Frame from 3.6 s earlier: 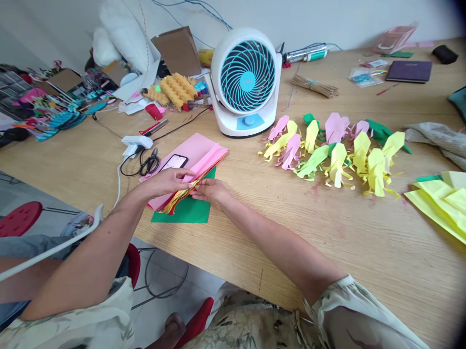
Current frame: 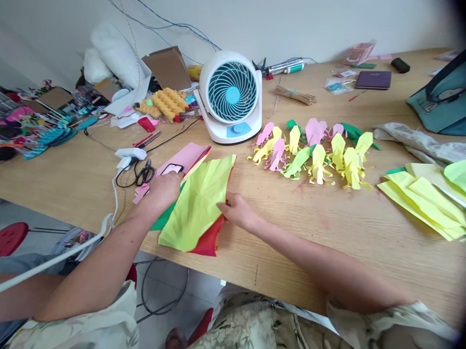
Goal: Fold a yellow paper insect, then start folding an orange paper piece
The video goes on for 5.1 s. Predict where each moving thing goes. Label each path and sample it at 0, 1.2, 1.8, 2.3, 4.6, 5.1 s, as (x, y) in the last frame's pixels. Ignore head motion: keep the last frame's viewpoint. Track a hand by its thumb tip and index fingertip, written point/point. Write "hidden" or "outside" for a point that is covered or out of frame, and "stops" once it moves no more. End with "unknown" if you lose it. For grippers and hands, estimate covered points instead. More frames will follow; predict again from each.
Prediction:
orange creased paper sheet: hidden (285, 245) (286, 237) (279, 203) (268, 240) (268, 240)
lime-green creased paper sheet: (198, 202) (233, 212) (234, 207) (222, 207) (200, 155) (190, 151)
red paper sheet: (209, 238) (280, 260) (275, 208) (258, 202) (230, 158) (221, 160)
pink-topped stack of colored paper: (175, 169) (173, 185) stops
left hand: (178, 183)/(184, 178) (224, 202)/(220, 194) (222, 207)/(221, 197) (217, 206)/(217, 196) (203, 161)/(187, 151) (178, 141)/(168, 136)
right hand: (219, 206)/(217, 209) (277, 213)/(273, 203) (273, 213)/(284, 218) (283, 204)/(291, 216) (302, 221)/(304, 223) (301, 220)/(305, 223)

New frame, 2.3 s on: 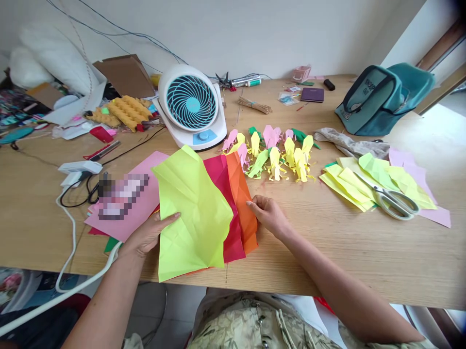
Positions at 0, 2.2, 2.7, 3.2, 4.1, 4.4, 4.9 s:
orange creased paper sheet: (242, 202) (236, 238) (236, 238) (236, 235) (236, 234) (238, 230) (255, 216)
lime-green creased paper sheet: (191, 213) (167, 164) (155, 161) (149, 159) (138, 156) (137, 156) (142, 157)
red paper sheet: (226, 204) (198, 165) (190, 167) hidden hidden hidden hidden
left hand: (183, 213)/(185, 203) (170, 170)/(152, 162) (139, 151)/(128, 147) unknown
right hand: (244, 202)/(254, 212) (264, 215)/(265, 217) (263, 215)/(266, 216) (262, 214)/(263, 216) (259, 212)/(260, 216) (259, 210)/(260, 213) (279, 204)/(278, 208)

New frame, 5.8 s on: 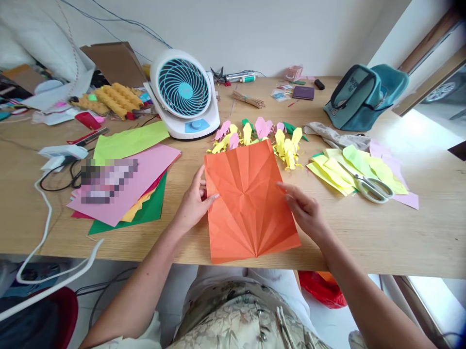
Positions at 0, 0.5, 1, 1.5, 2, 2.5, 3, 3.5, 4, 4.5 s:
orange creased paper sheet: (249, 201) (246, 240) (246, 239) (244, 209) (243, 205) (244, 204) (243, 209) (244, 212) (247, 212) (249, 214)
left hand: (218, 195)/(203, 165) (218, 228)/(227, 211) (218, 263)/(233, 238) (216, 228)/(212, 234) (215, 217)/(209, 210) (249, 234)/(259, 214) (248, 194)/(241, 186) (245, 194)/(239, 193) (246, 196)/(240, 195) (250, 193)/(240, 197)
right hand: (286, 197)/(278, 184) (287, 246)/(275, 239) (288, 249)/(269, 237) (279, 219)/(287, 231) (275, 209)/(276, 205) (274, 207)/(274, 201) (277, 207)/(278, 209) (274, 205)/(280, 206) (267, 185)/(267, 177) (269, 183)/(273, 190)

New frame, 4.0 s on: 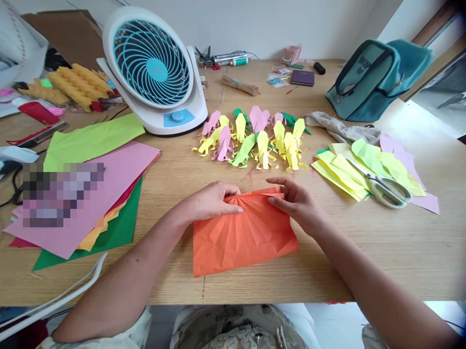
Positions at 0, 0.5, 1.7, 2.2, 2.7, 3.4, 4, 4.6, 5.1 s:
orange creased paper sheet: (244, 233) (246, 234) (243, 238) (242, 245) (243, 243) (248, 238) stops
left hand: (243, 212)/(235, 209) (247, 206)/(235, 211) (249, 204)/(237, 211) (247, 209)/(236, 216) (248, 210)/(237, 216) (247, 203)/(244, 210) (245, 203)/(243, 210) (243, 203)/(242, 207) (245, 203)/(254, 200)
right hand: (269, 197)/(267, 183) (271, 194)/(275, 201) stops

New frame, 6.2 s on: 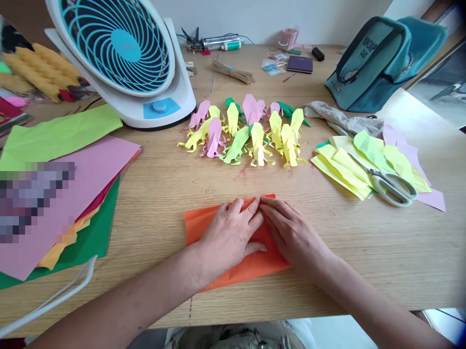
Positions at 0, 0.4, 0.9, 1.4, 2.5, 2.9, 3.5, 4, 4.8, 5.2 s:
left hand: (265, 247)/(260, 211) (262, 255)/(255, 212) (255, 262)/(245, 216) (253, 266)/(245, 216) (254, 268)/(245, 215) (250, 240)/(248, 212) (249, 250)/(251, 213) (249, 253)/(250, 218) (246, 255)/(252, 213) (253, 261)/(252, 212)
right hand: (270, 223)/(254, 211) (268, 223)/(255, 207) (268, 224)/(254, 206) (267, 225)/(253, 206) (268, 221)/(258, 205) (267, 220)/(256, 205) (273, 219)/(267, 199) (240, 234)/(230, 206) (236, 236)/(244, 205) (261, 236)/(272, 207)

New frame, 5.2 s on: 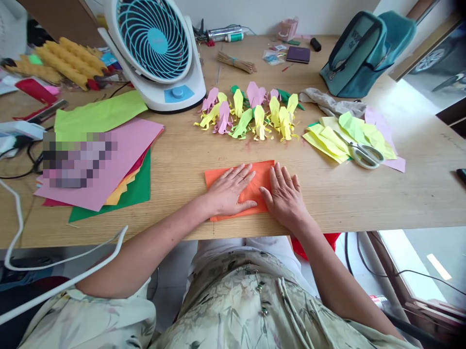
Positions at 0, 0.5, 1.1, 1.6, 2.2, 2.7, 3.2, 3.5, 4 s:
left hand: (256, 204)/(255, 172) (250, 188)/(256, 173) (252, 185)/(255, 172) (255, 184)/(256, 171) (257, 186)/(256, 172) (257, 188)/(255, 172) (258, 189)/(256, 172) (257, 189)/(255, 172) (249, 192)/(255, 173)
right hand: (262, 188)/(270, 169) (256, 216)/(254, 185) (268, 219)/(249, 207) (259, 242)/(238, 207) (240, 241)/(219, 211) (234, 242)/(216, 212) (224, 274)/(206, 242) (218, 290)/(206, 243) (236, 221)/(240, 191)

